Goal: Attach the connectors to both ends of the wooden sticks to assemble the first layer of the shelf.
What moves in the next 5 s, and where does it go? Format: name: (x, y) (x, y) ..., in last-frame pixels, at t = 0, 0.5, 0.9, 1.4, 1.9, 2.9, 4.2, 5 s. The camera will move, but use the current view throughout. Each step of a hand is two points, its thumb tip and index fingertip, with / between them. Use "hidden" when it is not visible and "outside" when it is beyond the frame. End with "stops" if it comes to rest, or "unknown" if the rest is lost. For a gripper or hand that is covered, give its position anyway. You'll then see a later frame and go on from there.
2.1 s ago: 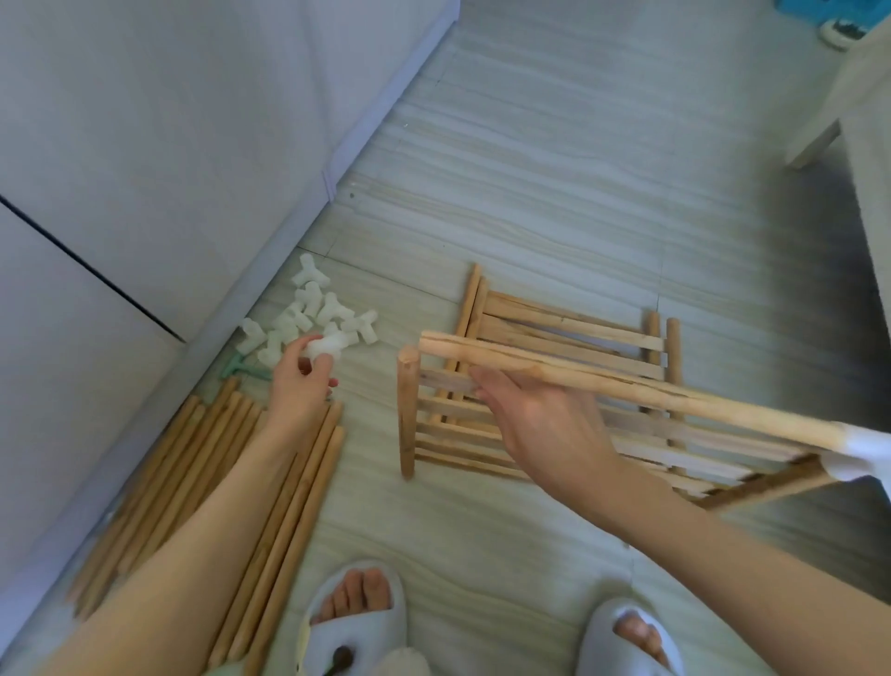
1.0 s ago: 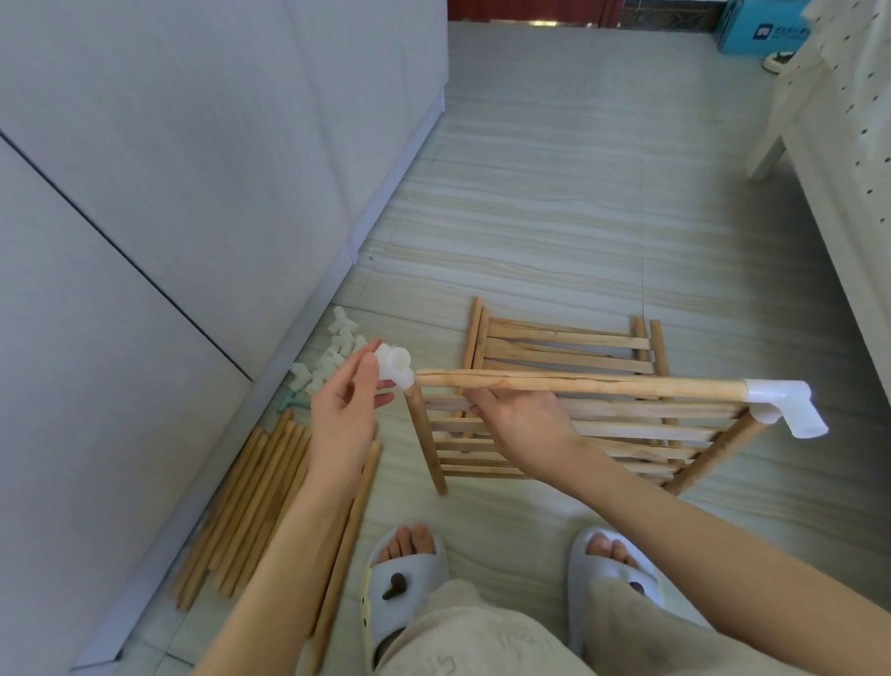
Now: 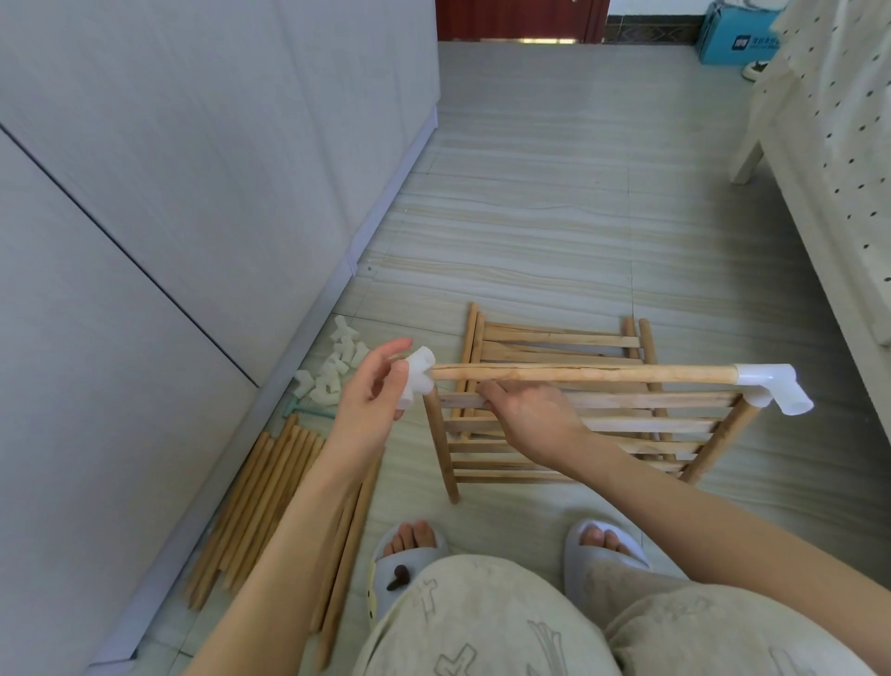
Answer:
wooden stick with dark grain: (585, 374) (585, 373) (586, 373) (585, 369) (588, 374) (595, 367) (593, 384) (616, 373)
white plastic corner connector: (416, 372) (402, 373) (407, 362) (431, 358) (428, 372) (447, 369) (418, 363) (447, 344)
white plastic corner connector: (774, 386) (776, 385) (775, 384) (773, 383) (773, 385) (791, 393) (787, 419) (798, 420)
white plastic corner connector: hidden hidden hidden hidden hidden (658, 511) (646, 510) (629, 506)
left hand: (402, 360)/(417, 342) (387, 354)/(398, 346) (396, 355)/(407, 334) (418, 340)/(421, 323) (425, 347)/(437, 346) (451, 356)/(443, 351) (413, 335)/(406, 331) (465, 395)/(433, 343)
right hand: (494, 400)/(474, 382) (498, 401)/(476, 380) (501, 400)/(478, 382) (499, 399)/(476, 379) (478, 388)/(491, 388) (479, 355)/(481, 342) (468, 365)/(470, 355) (484, 349)/(463, 316)

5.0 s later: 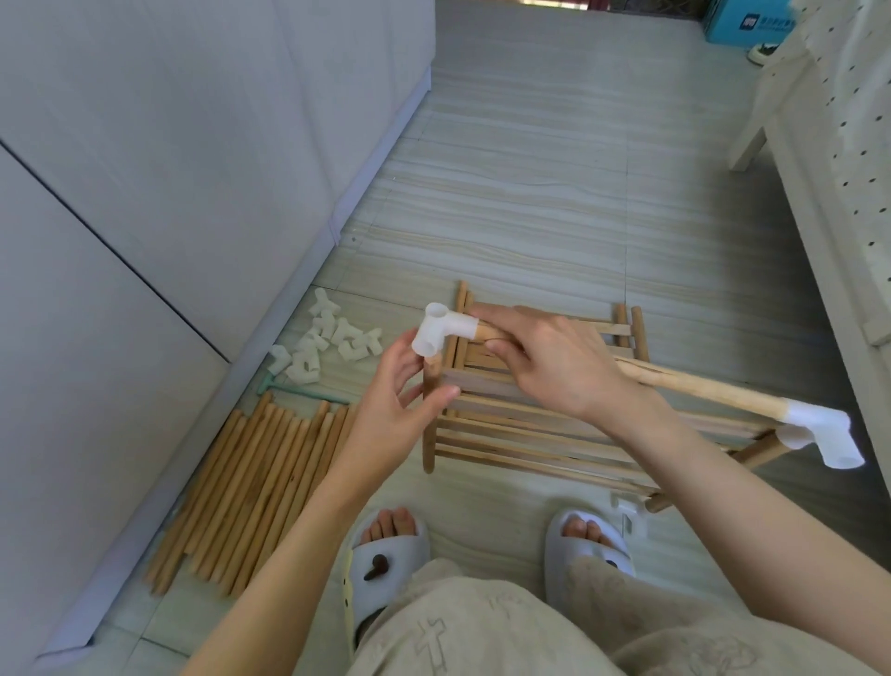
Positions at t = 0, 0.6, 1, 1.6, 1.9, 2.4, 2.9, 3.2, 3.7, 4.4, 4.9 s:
slatted wooden shelf panel: (578, 435) (573, 441) (576, 458) (574, 461) (629, 435) (552, 417) (551, 418) (551, 412) (542, 423) (539, 440) (535, 441)
wooden stick with dark grain: (624, 368) (624, 366) (623, 384) (661, 397) (684, 404) (732, 421) (683, 456) (683, 457) (677, 466) (674, 479) (667, 479)
white plastic corner connector: (440, 328) (441, 327) (441, 349) (469, 348) (581, 293) (715, 311) (722, 401) (717, 406) (706, 414) (684, 429) (674, 427)
white plastic corner connector: (821, 431) (816, 427) (819, 442) (780, 470) (760, 484) (723, 510) (646, 504) (650, 500) (646, 508) (644, 514) (643, 515)
white plastic corner connector: (629, 512) (628, 526) (650, 567) (634, 567) (649, 542) (471, 485) hidden hidden hidden hidden (450, 456)
left hand: (458, 385)/(424, 325) (448, 364)/(444, 339) (446, 383)/(440, 380) (481, 369)/(472, 354) (567, 325)/(542, 345) (667, 325)/(668, 260) (667, 399)/(679, 368) (669, 386)/(664, 370) (680, 400)/(650, 407) (700, 417)/(653, 431) (668, 413)/(643, 431)
right hand: (481, 335)/(460, 298) (487, 334)/(460, 303) (484, 354)/(463, 329) (453, 319)/(475, 347) (555, 251)/(575, 280) (702, 259)/(714, 314) (710, 373)/(687, 386) (715, 383)/(696, 395) (698, 384)/(675, 395) (703, 398)/(677, 422) (695, 398)/(676, 428)

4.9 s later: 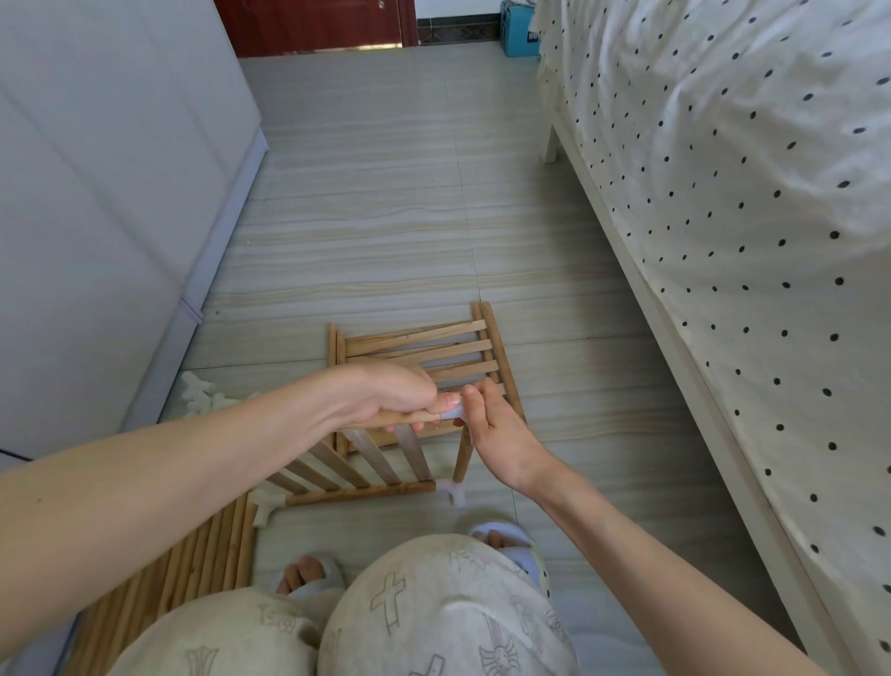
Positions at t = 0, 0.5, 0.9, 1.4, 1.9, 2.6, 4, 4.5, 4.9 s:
slatted wooden shelf panel: (348, 460) (333, 465) (310, 460) (301, 439) (311, 425) (374, 429) (402, 440) (376, 412) (372, 389)
wooden stick with dark grain: (464, 453) (457, 456) (447, 449) (430, 433) (432, 408) (386, 382) (400, 397) (353, 356) (242, 393)
white plastic corner connector: (455, 410) (446, 415) (461, 422) (447, 411) (438, 370) (234, 432) (237, 446) (207, 427) (217, 503)
white plastic corner connector: (451, 489) (446, 493) (430, 480) (414, 454) (424, 446) (523, 356) (544, 379) (489, 313) (286, 272)
white plastic corner connector: (266, 502) (257, 511) (257, 501) (256, 488) (256, 475) (458, 453) (491, 478) (485, 438) (546, 310)
left hand: (456, 398)/(443, 419) (452, 401)/(443, 412) (416, 431)/(419, 402) (413, 417)/(395, 404) (400, 372)/(401, 359) (261, 372)/(281, 413) (283, 392)/(276, 415) (243, 376)/(254, 393) (219, 355)/(253, 377)
right hand: (463, 381)/(459, 409) (454, 383)/(451, 415) (459, 328)/(425, 377) (447, 313)/(412, 363) (463, 332)/(429, 371) (318, 404)/(356, 388) (574, 311)/(521, 343) (480, 348)/(486, 360) (348, 283)/(355, 260)

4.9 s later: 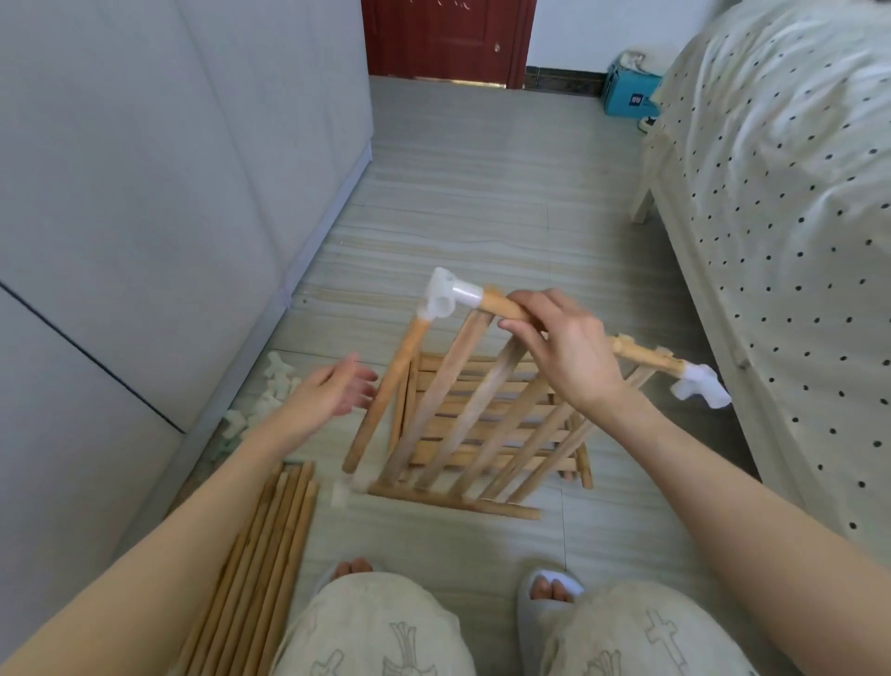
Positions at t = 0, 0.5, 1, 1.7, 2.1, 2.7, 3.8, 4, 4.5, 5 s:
slatted wooden shelf panel: (501, 418) (504, 408) (514, 374) (483, 449) (457, 441) (459, 446) (478, 451) stops
wooden stick with dark grain: (384, 394) (383, 428) (406, 483) (468, 517) (445, 488) (439, 483) (455, 493) (460, 500) stops
white plastic corner connector: (348, 491) (388, 516) (504, 569) (569, 514) (523, 487) (518, 489) (540, 504) (548, 509) stops
white plastic corner connector: (447, 294) (399, 326) (289, 380) (369, 534) (359, 498) (357, 485) (367, 498) stops
white plastic corner connector: (700, 385) (751, 296) (665, 108) (357, 389) (360, 400) (351, 407) hidden hidden hidden hidden
light wooden stick: hidden hidden hidden hidden hidden (280, 556) (303, 412) (300, 413) (334, 382) (363, 394)
left hand: (356, 352)/(377, 379) (403, 301)/(427, 307) (307, 345)/(328, 362) (344, 354)/(365, 348) (348, 376)/(363, 393) (295, 539)/(290, 537) (364, 386)/(367, 367) (364, 396)/(370, 373) (346, 418)/(366, 353) (338, 422)/(384, 384)
right hand: (504, 316)/(508, 296) (484, 313)/(485, 273) (630, 273)/(618, 304) (446, 393)/(454, 392) (439, 409)/(446, 403) (445, 429)/(455, 425) (442, 408)/(448, 410) (430, 378)/(430, 350) (416, 376)/(404, 362) (428, 404)/(410, 383)

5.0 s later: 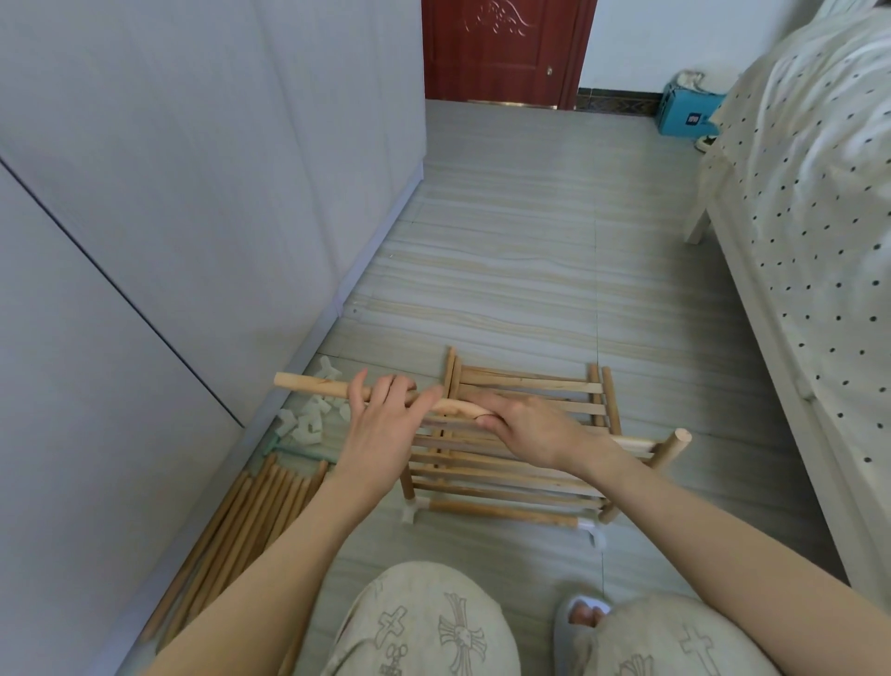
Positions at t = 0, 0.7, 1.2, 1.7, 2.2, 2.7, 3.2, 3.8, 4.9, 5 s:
slatted wooden shelf panel: (522, 467) (521, 472) (519, 472) (517, 472) (520, 487) (523, 487) (521, 486) (523, 482) (518, 471) (521, 468)
wooden stick with dark grain: (501, 513) (506, 516) (506, 517) (503, 518) (504, 530) (503, 523) (505, 528) (511, 530) (500, 517) (500, 518)
white plastic corner connector: (592, 531) (596, 533) (595, 534) (593, 536) (594, 562) (594, 548) (594, 557) (601, 547) (583, 530) (585, 529)
white plastic corner connector: (414, 509) (414, 512) (417, 513) (414, 513) (417, 511) (416, 514) (417, 515) (420, 526) (413, 517) (413, 517)
white plastic corner connector: hidden hidden (391, 410) (401, 413) stops
light wooden stick: (411, 400) (494, 418) (534, 425) (560, 426) (559, 422) (556, 425) (557, 432) (549, 410) (559, 426) (559, 427)
left hand: (386, 425)/(430, 392) (389, 434)/(429, 392) (401, 422)/(388, 371) (400, 419)/(399, 389) (407, 418)/(407, 392) (405, 423)/(403, 397) (405, 424)/(405, 398) (405, 418)/(398, 395) stops
right hand: (472, 414)/(456, 393) (539, 432)/(552, 434) (495, 421)/(492, 417) (524, 425)/(527, 425) (517, 421)/(524, 420) (510, 421)/(514, 422) (503, 419)/(508, 440) (525, 441)/(522, 433) (523, 445)/(524, 439) (518, 444)/(524, 439)

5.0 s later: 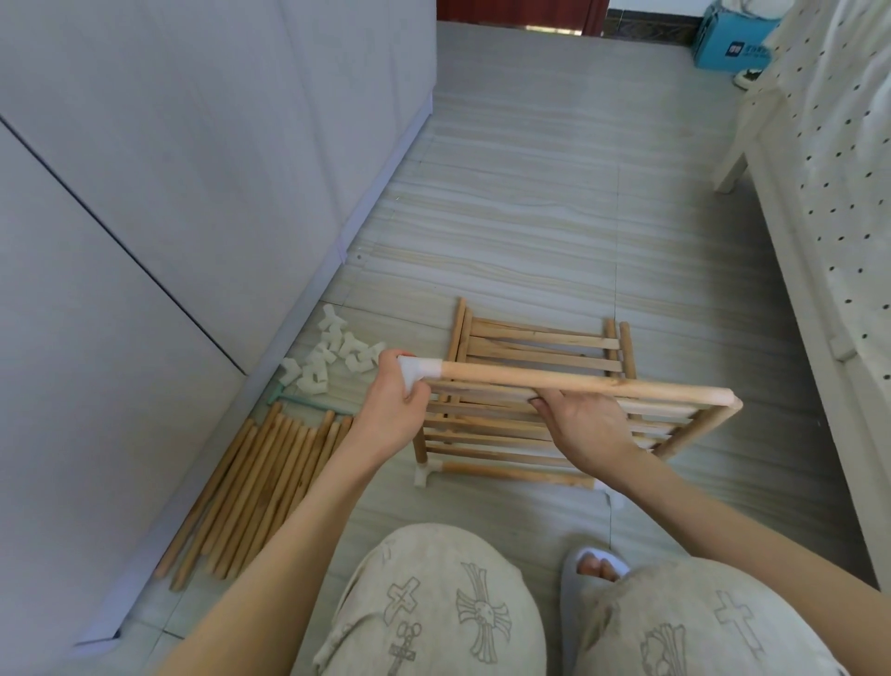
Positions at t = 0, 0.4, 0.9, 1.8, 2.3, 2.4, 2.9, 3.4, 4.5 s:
slatted wooden shelf panel: (540, 425) (535, 404) (531, 377) (544, 425) (563, 453) (567, 461) (569, 464) stops
wooden stick with dark grain: (517, 474) (516, 461) (510, 447) (524, 485) (539, 509) (544, 515) (536, 519) stops
white plastic corner connector: (604, 488) (602, 472) (587, 447) (618, 502) hidden hidden hidden hidden hidden
white plastic corner connector: (426, 471) (428, 460) (429, 449) (432, 478) hidden hidden hidden hidden hidden
white plastic corner connector: (418, 369) (422, 343) (431, 298) (426, 351) (417, 383) (422, 388) stops
light wooden stick: (586, 383) (584, 348) (567, 298) (590, 362) (591, 402) (597, 406) (594, 409) (584, 405) (582, 405)
white plastic corner connector: (313, 378) (313, 378) (313, 378) (387, 299) (546, 373) (552, 382) (574, 382) (816, 423) (810, 440)
left hand: (417, 375)/(412, 349) (431, 382)/(402, 325) (329, 407)/(314, 372) (370, 311)/(376, 299) (534, 352)/(527, 363) (539, 359)/(534, 375) (544, 360)/(545, 383) (553, 396)/(551, 382) (551, 395)/(546, 386)
right hand: (538, 400)/(545, 395) (534, 363)/(536, 355) (525, 340)/(534, 328) (564, 397)/(555, 381) (584, 425)/(572, 422) (595, 405)/(591, 403) (578, 392)/(575, 353) (805, 439)/(808, 401) (838, 408)/(798, 417)

